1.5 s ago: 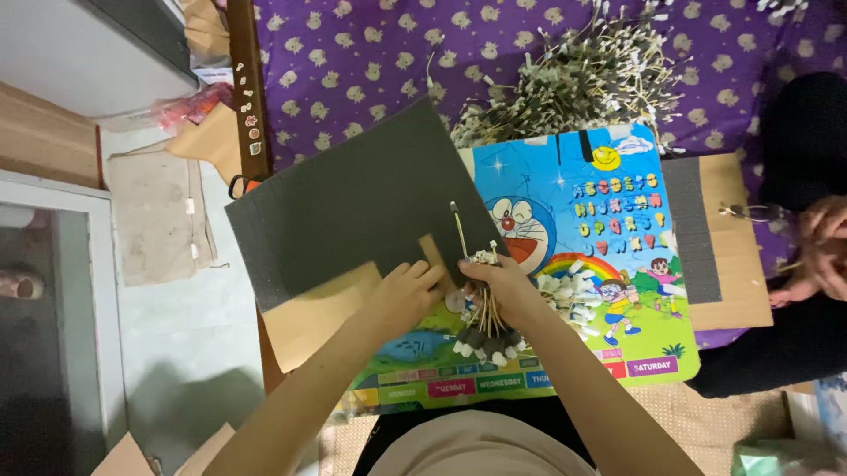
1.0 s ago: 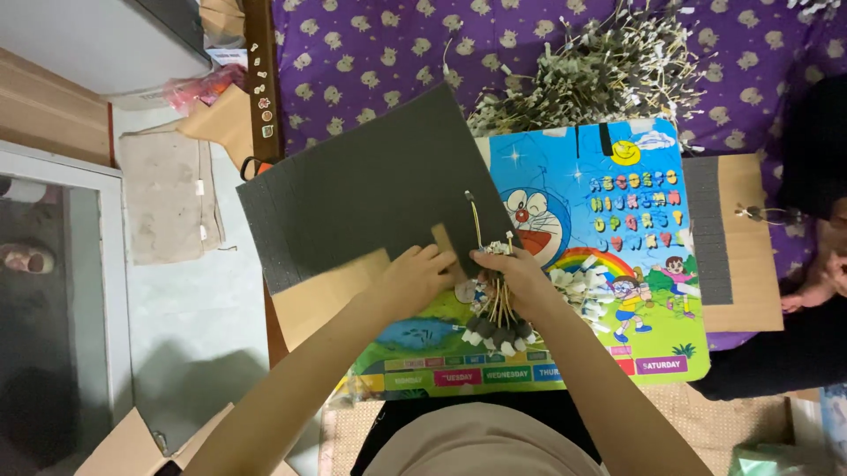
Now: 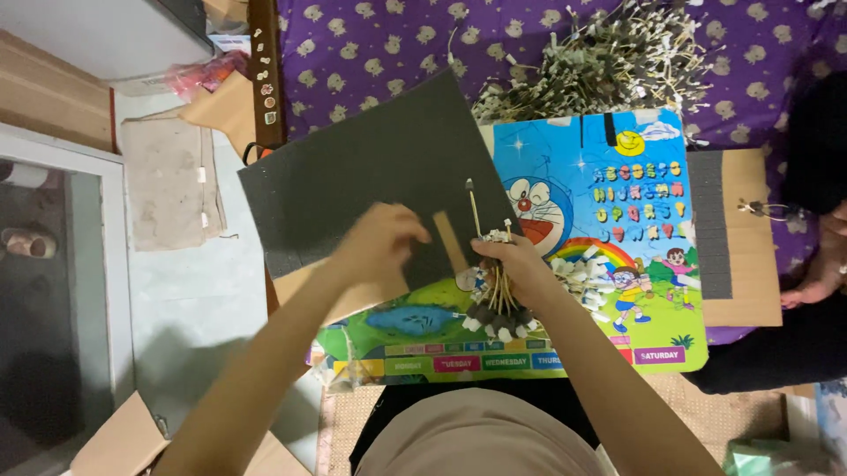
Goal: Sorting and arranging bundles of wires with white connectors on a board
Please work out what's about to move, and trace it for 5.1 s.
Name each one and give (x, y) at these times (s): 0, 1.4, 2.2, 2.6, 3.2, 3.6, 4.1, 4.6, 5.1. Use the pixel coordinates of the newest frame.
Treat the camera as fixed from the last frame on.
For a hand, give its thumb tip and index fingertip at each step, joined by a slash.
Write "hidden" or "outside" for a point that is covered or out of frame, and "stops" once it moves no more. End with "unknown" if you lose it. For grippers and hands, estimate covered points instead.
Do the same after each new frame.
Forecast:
bundle of wires with white connectors: (499, 291) (506, 335) (504, 347) (504, 369) (515, 335) (517, 347) (507, 356) (502, 356) (491, 359)
dark grey foam strip: (413, 245) (430, 344) (447, 310) (428, 315) (470, 302) (461, 283) (449, 299) (449, 312) (439, 319)
yellow wire with white connector: (475, 213) (429, 266) (412, 270) (417, 267) (425, 262) (407, 264) (381, 286) (380, 312) (369, 343)
left hand: (407, 248)/(422, 245) (447, 304)/(436, 262) (431, 337)/(441, 333) (398, 283)/(417, 261) (445, 353)/(458, 345) (464, 349)/(476, 325) (445, 343)/(467, 278) (447, 341)/(463, 292) (444, 335)/(449, 313)
right hand: (472, 244)/(481, 246) (479, 299)/(475, 287) (490, 299)/(494, 298) (458, 343)/(461, 354) (495, 287)/(502, 295) (486, 320)/(490, 309) (469, 333)/(468, 320) (470, 316)/(469, 314) (458, 310)/(461, 327)

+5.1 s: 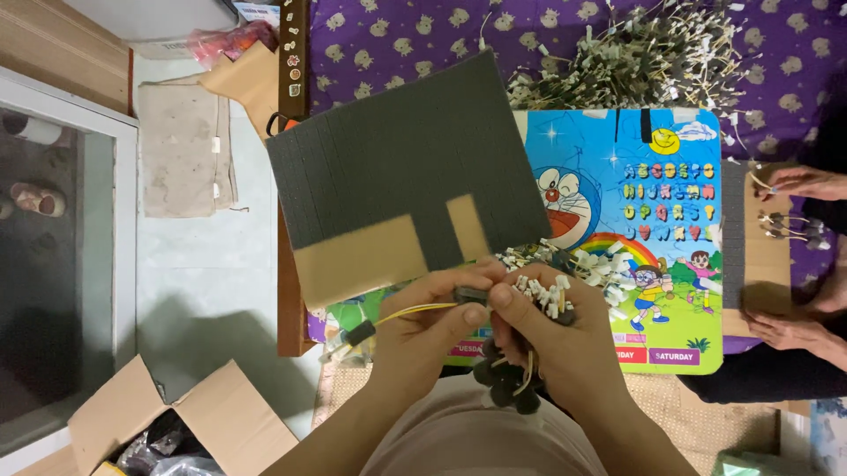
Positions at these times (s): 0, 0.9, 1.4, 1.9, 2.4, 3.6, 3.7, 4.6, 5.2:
bundle of wires with white connectors: (527, 337) (529, 311) (525, 309) (700, 332) (624, 312) (508, 294) (509, 294) (511, 298) (504, 300)
yellow wire with white connector: (404, 312) (494, 353) hidden hidden hidden hidden hidden hidden hidden
yellow wire with white connector: hidden hidden hidden hidden (566, 283) (472, 282) (472, 284) (458, 287) (450, 290)
left hand: (482, 309)/(487, 288) (521, 366)/(473, 376) (523, 325)/(506, 350) (581, 280)/(586, 289) (573, 288)/(567, 296) (463, 254)/(451, 233) (464, 257)/(450, 235) (440, 226)/(448, 210) (427, 255)/(421, 239)
right hand: (496, 286)/(497, 304) (519, 263)/(531, 269) (519, 314)/(499, 259) (686, 286)/(682, 288) (590, 298)/(590, 272) (478, 273)/(483, 270) (478, 277)/(482, 271) (479, 280)/(478, 276) (479, 284)/(482, 289)

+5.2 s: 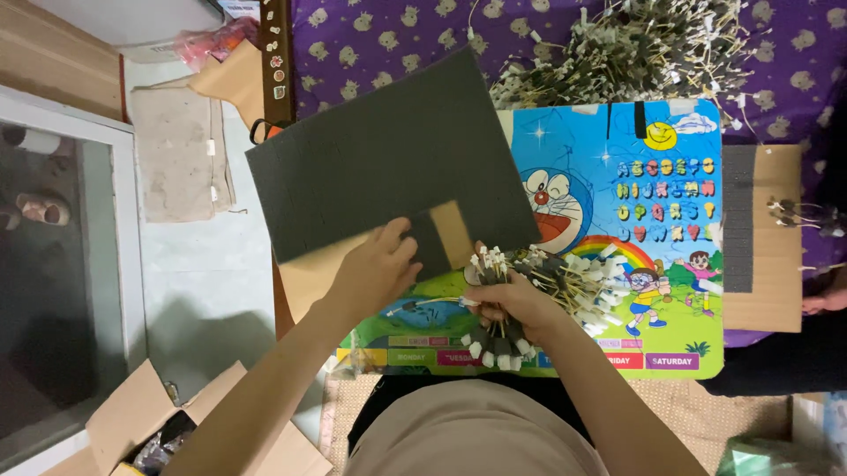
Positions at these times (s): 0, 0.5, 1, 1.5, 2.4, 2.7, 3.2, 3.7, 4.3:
bundle of wires with white connectors: (495, 311) (497, 313) (499, 315) (497, 368) (486, 359) (482, 363) (491, 363) (497, 383) (515, 365)
dark grey foam strip: (434, 243) (434, 248) (402, 318) (415, 343) (440, 323) (438, 326) (435, 341) (434, 351) (447, 343)
yellow wire with white connector: (439, 301) (439, 304) (443, 301) (430, 297) (391, 286) (389, 285) (380, 287) (380, 350) hidden
left hand: (414, 268)/(407, 252) (433, 240)/(424, 231) (399, 292)/(393, 274) (424, 317)/(429, 313) (447, 332)/(440, 352) (444, 330)/(436, 355) (450, 320)/(434, 349) (418, 330)/(446, 332) (447, 356)/(449, 338)
right hand: (469, 295)/(473, 299) (468, 302)/(474, 299) (474, 300)/(475, 294) (451, 373)/(437, 295) (471, 307)/(458, 299) (462, 314)/(451, 306) (450, 341)/(458, 355) (476, 348)/(468, 337) (475, 330)/(487, 343)

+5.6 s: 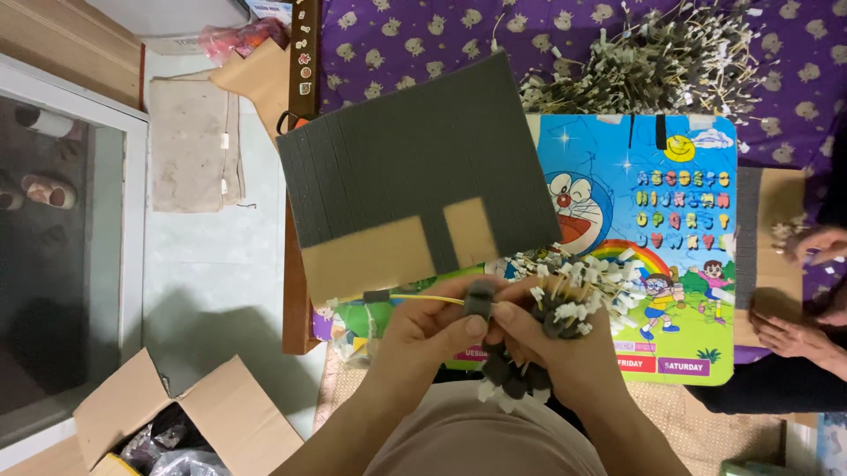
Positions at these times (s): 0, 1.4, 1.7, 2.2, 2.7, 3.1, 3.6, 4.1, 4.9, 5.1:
bundle of wires with white connectors: (536, 341) (622, 429) (640, 380) (651, 369) (697, 317) (536, 276) (524, 273) (528, 275) (633, 335) (633, 337)
dark grey foam strip: (446, 238) (446, 238) (446, 238) (446, 238) (446, 238) (446, 238) (431, 249) (366, 232) (544, 341) (544, 345)
yellow wire with white connector: hidden hidden hidden hidden (670, 214) (512, 196) (506, 197) (512, 191) (566, 264) (570, 269)
left hand: (484, 325)/(500, 289) (546, 344)/(520, 357) (568, 298)/(587, 296) (612, 291)/(618, 287) (495, 271)/(500, 258) (463, 265)/(442, 256) (419, 260)/(411, 250) (375, 223)/(373, 224) (596, 296)/(588, 270) (600, 299)/(587, 277)
right hand: (498, 304)/(500, 306) (613, 375)/(589, 367) (616, 353)/(636, 352) (627, 353)/(635, 352) (689, 269)/(651, 261) (521, 233)/(507, 232) (506, 231)/(500, 231) (518, 235)/(512, 234) (612, 303)/(600, 289) (615, 303)/(605, 286)

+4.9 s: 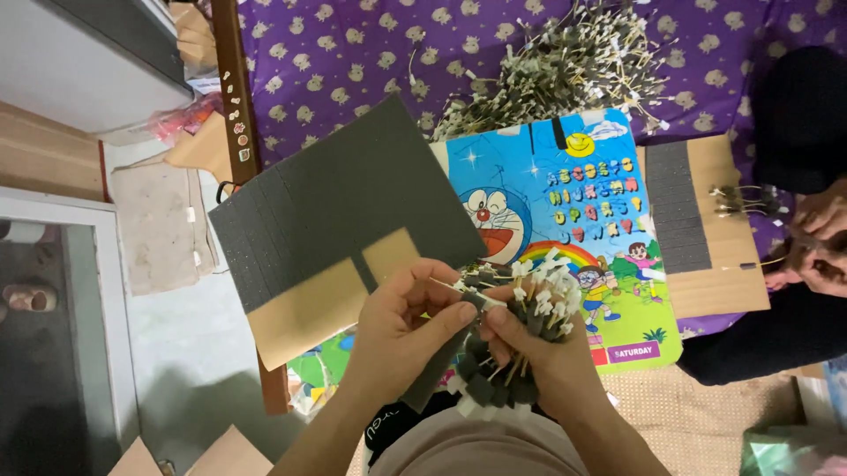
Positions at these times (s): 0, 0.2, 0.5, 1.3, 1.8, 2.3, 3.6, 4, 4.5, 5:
bundle of wires with white connectors: (519, 337) (520, 339) (515, 340) (500, 395) (518, 379) (530, 355) (511, 374) (512, 384) (532, 362) (652, 383)
dark grey foam strip: (439, 360) (445, 363) (441, 365) (431, 334) (445, 328) (472, 331) (453, 341) (457, 341) hidden hidden
yellow wire with white connector: (443, 283) (448, 286) (443, 282) (395, 384) (417, 338) (437, 299) (404, 336) (398, 364) (483, 348) hidden
left hand: (468, 308)/(460, 285) (473, 310)/(458, 293) (469, 309)/(437, 314) (431, 316)/(440, 301) (420, 301)/(431, 285) (457, 378)/(469, 376) (450, 359)/(461, 324) (463, 362)/(473, 329) (485, 375)/(450, 399) (501, 326)/(505, 322)
right hand: (493, 310)/(487, 298) (496, 310)/(492, 294) (486, 319)/(488, 303) (470, 361)/(462, 363) (472, 358)/(478, 357) (500, 323)/(508, 314) (476, 348)/(477, 335) (479, 332)/(473, 342) (505, 330)/(489, 308) (620, 349)/(633, 322)

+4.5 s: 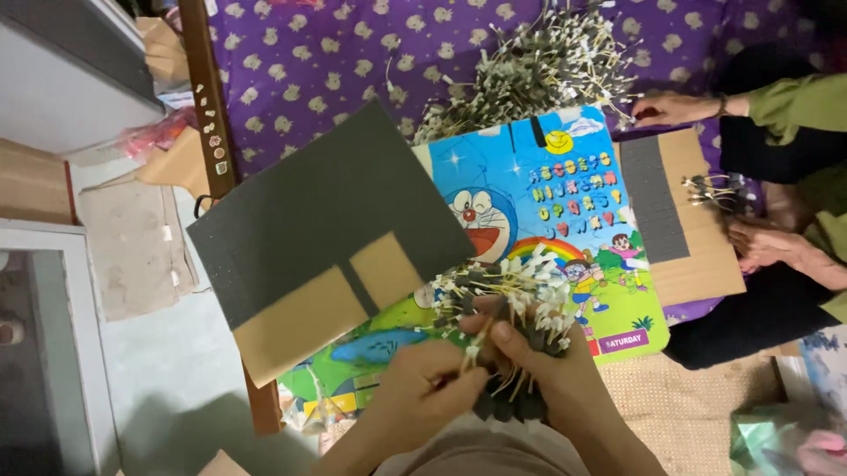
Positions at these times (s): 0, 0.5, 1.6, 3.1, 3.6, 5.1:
bundle of wires with white connectors: (525, 354) (643, 368) (555, 356) (434, 325) (435, 319) (436, 315)
yellow wire with white connector: hidden hidden (497, 319) (381, 285) (386, 267) (387, 260)
left hand: (480, 371)/(447, 398) (492, 323)/(495, 319) (488, 312)/(484, 317) (377, 305)/(357, 288) (365, 289)/(342, 267) (358, 286)/(337, 271)
right hand: (497, 325)/(479, 304) (610, 337)/(620, 309) (521, 337)/(535, 341) (404, 299)/(406, 302) (420, 283)/(409, 288) (426, 274)/(407, 269)

